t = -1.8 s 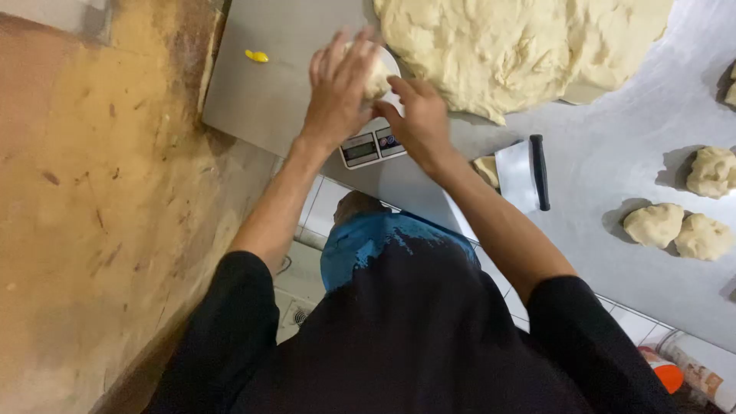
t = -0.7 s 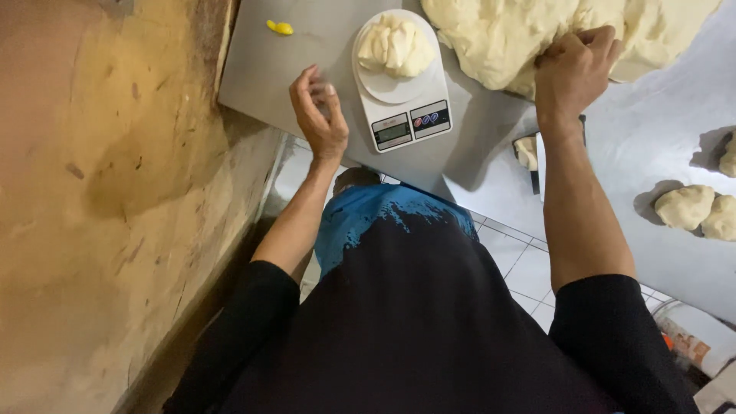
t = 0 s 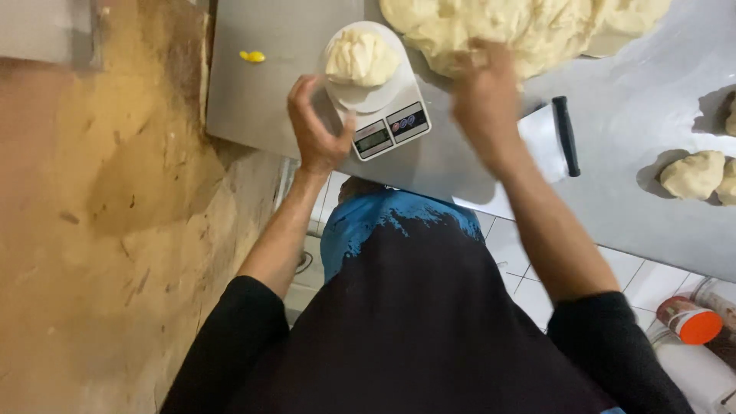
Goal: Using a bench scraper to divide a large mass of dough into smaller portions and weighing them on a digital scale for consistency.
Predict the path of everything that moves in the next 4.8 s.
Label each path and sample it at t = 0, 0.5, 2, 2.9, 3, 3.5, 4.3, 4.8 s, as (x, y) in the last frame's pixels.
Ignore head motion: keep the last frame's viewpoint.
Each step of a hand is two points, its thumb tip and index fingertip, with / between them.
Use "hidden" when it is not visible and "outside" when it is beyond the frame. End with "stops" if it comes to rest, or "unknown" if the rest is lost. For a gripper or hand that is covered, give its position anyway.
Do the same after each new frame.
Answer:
bench scraper with black handle: (550, 141) (550, 141) (550, 141) (550, 141) (550, 141) (550, 141) (550, 141) (580, 139)
round dough portion: (361, 59) (369, 56) (363, 56) (383, 60) (390, 64) (379, 69) outside outside
small dough scrap: (511, 148) (511, 148) (511, 148) (511, 148) (511, 148) (511, 148) (511, 148) (545, 134)
left hand: (350, 110)/(312, 77) (408, 80)/(415, 60) (315, 105)/(308, 92) (409, 83)/(410, 73) (409, 91)/(416, 82) (411, 102)/(396, 54) (507, 174)/(506, 135) (586, 135)/(577, 115)
right hand: (465, 69)/(462, 59) (416, 82)/(418, 77) (512, 67)/(499, 58) (420, 81)/(420, 80) (431, 99)/(431, 98) (512, 67)/(512, 42) (678, 138)/(709, 109) (615, 163)/(636, 152)

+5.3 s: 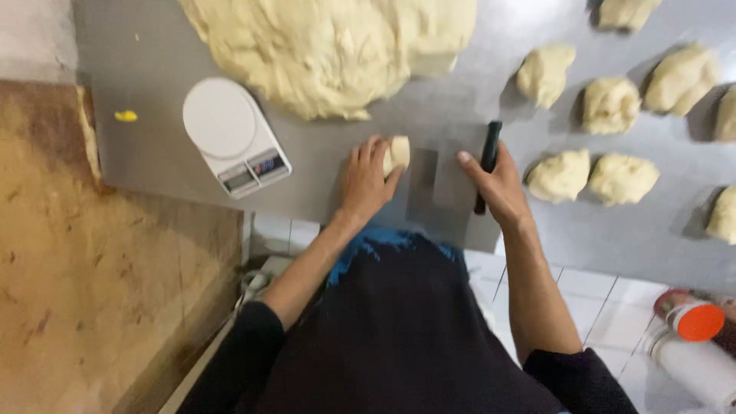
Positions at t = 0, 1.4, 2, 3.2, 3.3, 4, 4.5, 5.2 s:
bench scraper with black handle: (469, 170) outside outside outside outside outside (554, 30) (448, 111)
small dough scrap: (397, 154) (449, 148) stops
left hand: (402, 169)/(389, 139) outside outside outside outside outside outside outside
right hand: (464, 149)/(472, 145) outside outside outside outside outside (559, 0)/(576, 9) (461, 124)/(465, 117)

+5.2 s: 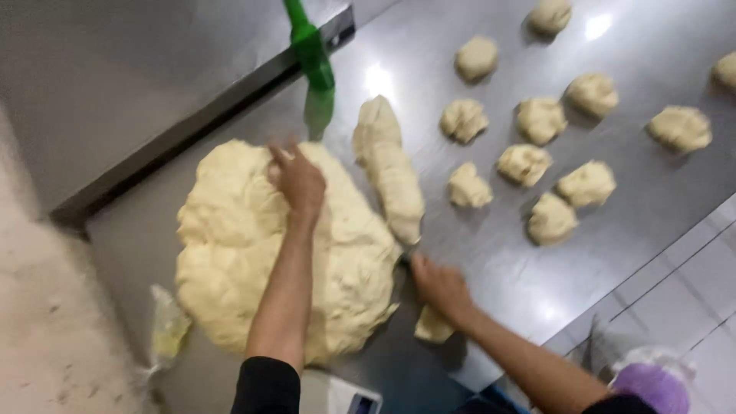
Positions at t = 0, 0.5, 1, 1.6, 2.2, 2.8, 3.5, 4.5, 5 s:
bench scraper with black handle: (408, 262) (437, 260) (363, 99) (457, 267) (472, 148) (426, 233) (397, 322) (425, 321) (437, 233)
long dough strip: (389, 167) (407, 178) (447, 279) (432, 318) (433, 296) (425, 293) (397, 258) (406, 247) (419, 252)
left hand: (329, 153)/(302, 123) (414, 118)/(391, 102) (496, 322)/(472, 322) (457, 362)/(412, 336) (448, 382)/(406, 363) (441, 332)/(422, 307) (425, 352)/(405, 337) (308, 351)/(286, 340) (436, 300)/(392, 302)
right hand: (422, 270)/(420, 264) (438, 265)/(440, 252) (350, 97)/(353, 90) (435, 278)/(438, 276) (464, 142)/(471, 137) (412, 235)/(427, 227) (400, 328)/(398, 308) (423, 323)/(424, 303) (424, 230)/(424, 221)

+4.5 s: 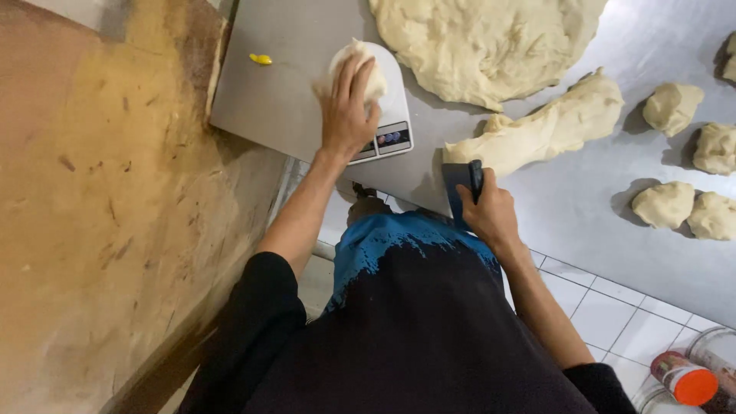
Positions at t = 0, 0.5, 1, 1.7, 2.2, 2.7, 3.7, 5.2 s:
bench scraper with black handle: (462, 190) (562, 159) (558, 162) (420, 168) (493, 176) (521, 157) (422, 158) (429, 174)
long dough strip: (538, 129) (532, 145) (521, 139) (521, 125) (521, 125) (507, 130) (485, 127) (485, 127)
left hand: (369, 93)/(369, 59) (481, 188)/(460, 149) (432, 187)/(448, 172) (388, 162)/(385, 149) (406, 118)/(398, 104) (477, 145)/(458, 139) (389, 146)/(382, 130) unknown
right hand: (459, 189)/(479, 179) (553, 137)/(557, 131) (557, 152)/(576, 139) (439, 169)/(450, 162) (501, 164)/(526, 151) (527, 136)/(535, 123) (436, 166)/(452, 158) (409, 185)/(419, 167)

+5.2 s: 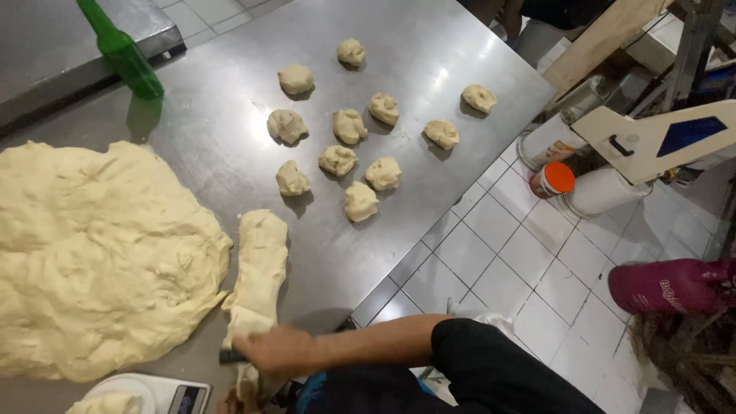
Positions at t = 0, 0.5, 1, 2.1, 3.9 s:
bench scraper with black handle: (236, 356) (262, 318) (287, 282) (234, 244) (234, 244)
round dough portion: (106, 405) (106, 405) (106, 405) (95, 407) (86, 399)
right hand: (256, 359)/(248, 341) (267, 346)/(272, 337) (260, 289)/(262, 274) (82, 390)/(77, 392) (106, 300)/(102, 296)

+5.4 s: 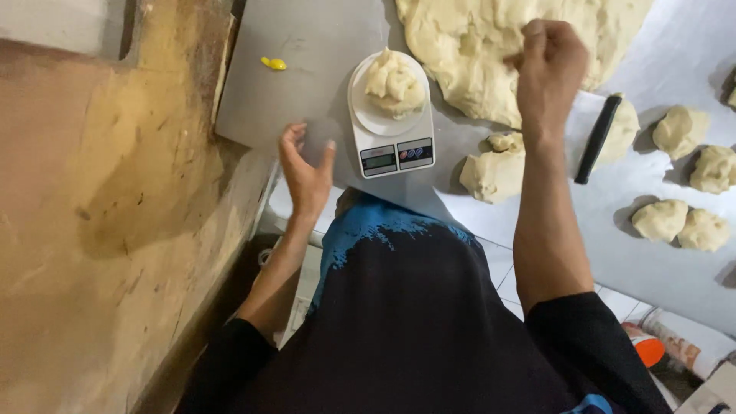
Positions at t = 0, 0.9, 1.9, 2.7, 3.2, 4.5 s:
bench scraper with black handle: (587, 138) (587, 138) (584, 158) (487, 165) (571, 189) (601, 214)
long dough strip: (520, 161) (520, 161) (538, 171) (575, 147) stops
round dough portion: (394, 84) (568, 222) (733, 278) stops
round dough portion: hidden hidden hidden (451, 189) (411, 94) (420, 88)
left hand: (333, 143)/(298, 122) (403, 177)/(359, 133) (502, 211)/(523, 165) (454, 206)/(439, 177) (465, 138)/(443, 96) (438, 106)/(413, 71)
right hand: (527, 27)/(524, 30) (587, 221)/(590, 199) (594, 167)/(610, 165) (485, 176)/(503, 168) (567, 186)/(585, 181) (603, 207)/(611, 196)

